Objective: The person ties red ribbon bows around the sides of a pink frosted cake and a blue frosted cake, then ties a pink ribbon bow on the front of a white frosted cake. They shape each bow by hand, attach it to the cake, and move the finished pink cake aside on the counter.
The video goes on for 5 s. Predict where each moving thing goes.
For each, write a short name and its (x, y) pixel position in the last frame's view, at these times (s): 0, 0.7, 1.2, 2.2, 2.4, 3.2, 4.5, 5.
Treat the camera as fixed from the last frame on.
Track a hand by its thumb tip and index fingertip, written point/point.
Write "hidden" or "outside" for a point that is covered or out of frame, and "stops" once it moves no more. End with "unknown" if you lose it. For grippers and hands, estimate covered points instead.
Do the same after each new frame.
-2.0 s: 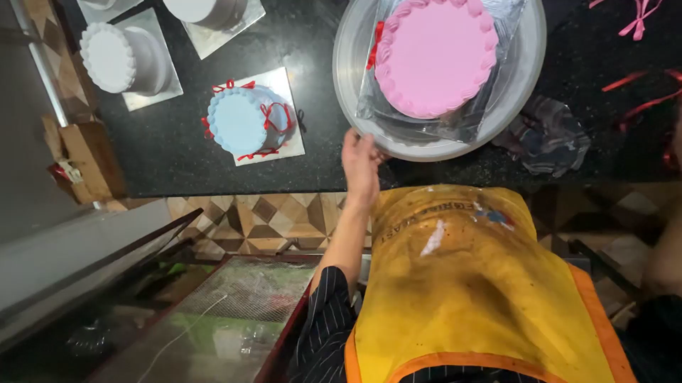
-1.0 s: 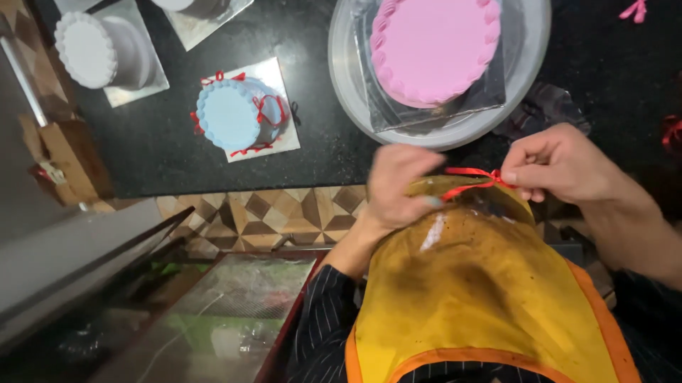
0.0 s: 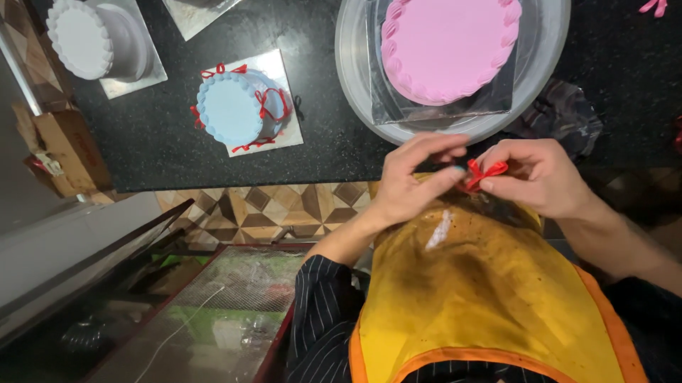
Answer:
red ribbon bow: (482, 173) (475, 171) (473, 166) (462, 175) (460, 175) (459, 185) (478, 178) (487, 161)
left hand: (456, 173)/(462, 142) (462, 193)/(476, 145) (466, 175)/(464, 161) (459, 187)/(457, 172) (458, 186)/(458, 174) (464, 199)/(459, 186) (464, 174)/(459, 167) (462, 186)/(462, 168)
right hand: (488, 181)/(486, 176) (485, 180)/(481, 165) (484, 179)/(491, 147) (483, 181)/(486, 172) (485, 184)/(488, 174) (480, 196)/(484, 188) (479, 184)/(487, 179) (491, 170)/(492, 163)

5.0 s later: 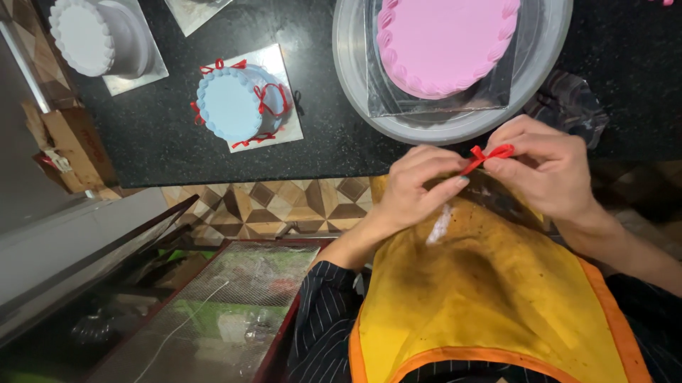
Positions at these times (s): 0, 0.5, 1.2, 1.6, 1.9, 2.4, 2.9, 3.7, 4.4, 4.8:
red ribbon bow: (485, 156) (474, 152) (473, 148) (463, 159) (457, 162) (465, 158) (467, 152) (461, 149) (454, 149) (463, 156)
left hand: (460, 182)/(460, 164) (462, 167)/(456, 158) (446, 160)/(451, 146) (462, 184)/(452, 160) (447, 169)/(453, 160) (454, 170)/(451, 151) (410, 134)/(393, 114) (434, 146)/(429, 140) (457, 158)/(452, 145) (455, 163)/(445, 131)
right hand: (490, 165)/(491, 159) (482, 162)/(480, 157) (488, 151)/(483, 151) (477, 176)/(473, 162) (486, 171)/(493, 146) (473, 162)/(477, 153) (477, 155)/(481, 147) (475, 154)/(478, 146) (471, 159)/(469, 149) (470, 163)/(471, 144)

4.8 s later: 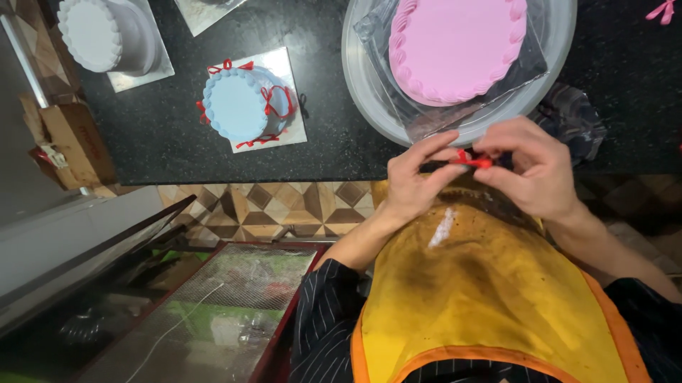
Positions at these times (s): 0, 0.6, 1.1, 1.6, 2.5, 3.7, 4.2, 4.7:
red ribbon bow: (470, 161) (470, 159) (454, 128) (463, 106) stops
left hand: (462, 167)/(454, 135) (445, 164)/(430, 134) (443, 147)/(438, 140) (448, 131)/(441, 120) (440, 128)/(431, 122) (450, 121)/(436, 118) (434, 132)/(432, 122) (440, 131)/(430, 120)
right hand: (477, 168)/(479, 149) (483, 161)/(481, 151) (459, 135)/(463, 125) (465, 107)/(480, 109) (465, 110)/(475, 104) (466, 135)/(469, 117) (441, 142)/(450, 119) (456, 137)/(450, 121)

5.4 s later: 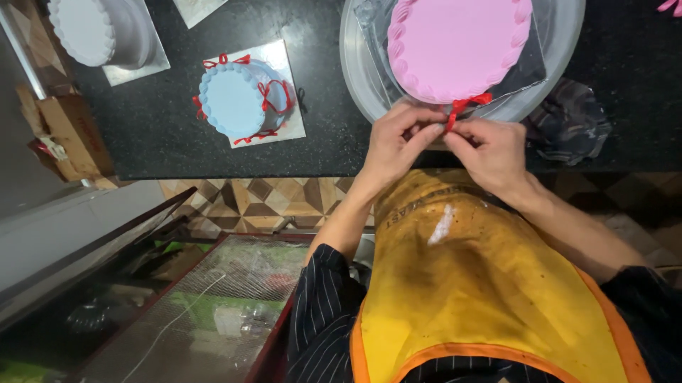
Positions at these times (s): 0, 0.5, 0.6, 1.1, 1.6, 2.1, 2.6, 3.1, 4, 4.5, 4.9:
red ribbon bow: (467, 103) (460, 106) (462, 104) (463, 106) (467, 104) (465, 106) (463, 106) (455, 106) (465, 106) (464, 108) (385, 50)
left hand: (439, 131)/(439, 118) (439, 119)/(425, 118) (437, 116)/(423, 116) (437, 119)/(423, 118) (432, 112)/(419, 116) (430, 114)/(412, 117) (431, 115)/(415, 118) (427, 111)/(417, 111) (427, 111)/(415, 111) (432, 111)/(419, 112) (379, 106)/(379, 100)
right hand: (448, 134)/(451, 126) (455, 117)/(462, 118) (455, 115)/(465, 116) (474, 125)/(468, 115) (484, 116)/(489, 111) (481, 118)/(482, 112) (467, 128)/(459, 115) (464, 128)/(460, 113) (466, 128)/(463, 112) (462, 132)/(458, 117) (513, 127)/(514, 124)

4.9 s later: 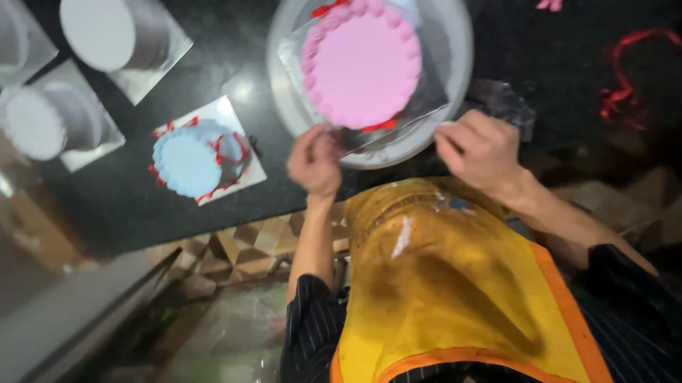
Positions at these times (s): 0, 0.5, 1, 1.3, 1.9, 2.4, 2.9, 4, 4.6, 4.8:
pink frosted cake on silver board: (361, 66) (364, 57) (365, 52) (363, 57) (362, 57) (361, 59) (361, 59) (373, 57) (406, 79) (406, 79)
round gray cake turntable: (370, 72) (376, 62) (374, 61) (370, 66) (371, 67) (371, 69) (371, 69) (386, 67) (416, 91) (416, 91)
red ribbon bow: (618, 104) (618, 104) (618, 104) (618, 104) (618, 104) (618, 104) (618, 104) (603, 112) stops
red ribbon bow: (330, 7) (330, 7) (330, 7) (330, 7) (330, 7) (419, 22) (430, 58) stops
left hand: (318, 137)/(317, 131) (330, 156)/(349, 142) (349, 152)/(315, 129) (345, 150)/(320, 128) (344, 150)/(321, 128) (344, 151)/(321, 129) (345, 151)/(322, 129) (328, 165)/(294, 146) (376, 189)/(366, 170) (416, 186)/(418, 172)
right hand: (442, 132)/(442, 129) (610, 120)/(631, 109) (534, 95)/(537, 83) (438, 101)/(447, 74) (440, 53)/(441, 23) (432, 53)/(414, 20) (428, 98)/(426, 43) (626, 125)/(626, 121) (630, 126)/(636, 124) (597, 124)/(603, 124)

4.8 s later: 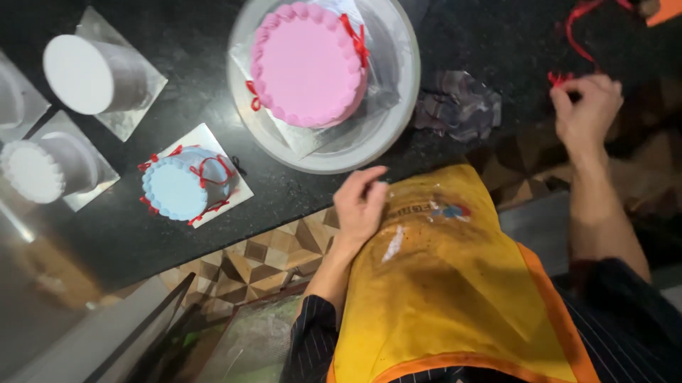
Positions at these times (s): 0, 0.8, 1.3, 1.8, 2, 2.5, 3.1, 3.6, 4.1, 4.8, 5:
red ribbon bow: (561, 80) (467, 174) (469, 173) (465, 177) (460, 180) (454, 182) (457, 188) (409, 195) (396, 200) (393, 212) (405, 211)
left hand: (377, 182)/(376, 168) (459, 176)/(467, 139) (455, 173)/(457, 170) (453, 174)/(457, 171) (450, 173)/(456, 173) (438, 176)/(447, 174) (437, 182)/(444, 165) (414, 208)/(412, 192) (398, 205)/(384, 185) (395, 213)/(393, 200) (390, 209)/(393, 184)
right hand: (559, 94)/(564, 93) (482, 159)/(484, 161) (481, 172)/(494, 168) (478, 177)/(478, 159) (471, 183)/(473, 173) (474, 179)/(476, 172) (469, 187)/(475, 178) (431, 183)/(430, 179) (415, 192)/(412, 187) (414, 206)/(413, 200) (425, 200)/(422, 200)

